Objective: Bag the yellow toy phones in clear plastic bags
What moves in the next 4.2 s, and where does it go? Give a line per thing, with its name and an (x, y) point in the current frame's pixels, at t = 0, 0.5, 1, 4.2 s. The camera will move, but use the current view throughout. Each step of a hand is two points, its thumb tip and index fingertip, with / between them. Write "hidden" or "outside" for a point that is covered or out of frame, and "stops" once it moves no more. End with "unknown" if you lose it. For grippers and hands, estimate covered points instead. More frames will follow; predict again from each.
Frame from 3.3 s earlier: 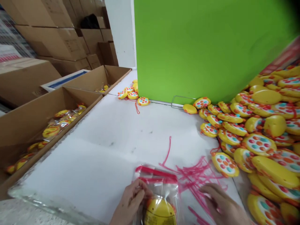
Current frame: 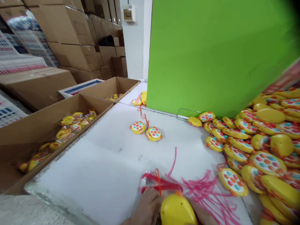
yellow toy phone: hidden (169, 199) (161, 219) hidden
yellow toy phone: (154, 134) (154, 134) (154, 134) (165, 161)

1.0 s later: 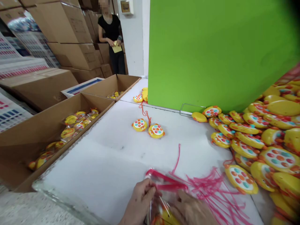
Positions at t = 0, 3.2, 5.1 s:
yellow toy phone: (156, 131) (168, 160) (169, 218)
right hand: (174, 203)/(172, 208) (172, 156)/(170, 154) unknown

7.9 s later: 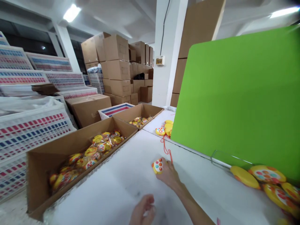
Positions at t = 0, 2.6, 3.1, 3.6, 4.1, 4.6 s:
yellow toy phone: (159, 166) hidden hidden outside outside outside

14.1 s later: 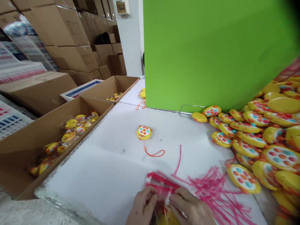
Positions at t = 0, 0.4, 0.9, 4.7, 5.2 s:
yellow toy phone: (167, 218) (165, 221) (177, 220) hidden hidden
clear plastic bag: (164, 209) (163, 217) (173, 212) hidden hidden
yellow toy phone: (144, 132) (144, 132) (144, 132) hidden (168, 215)
clear plastic bag: hidden hidden hidden (158, 207) (164, 204)
left hand: (158, 196)/(159, 202) (163, 199)/(170, 207) (157, 194)/(156, 201) (160, 192)/(160, 197) (164, 195)/(165, 198)
right hand: (171, 204)/(167, 205) (166, 195)/(162, 201) (238, 208)/(241, 216) unknown

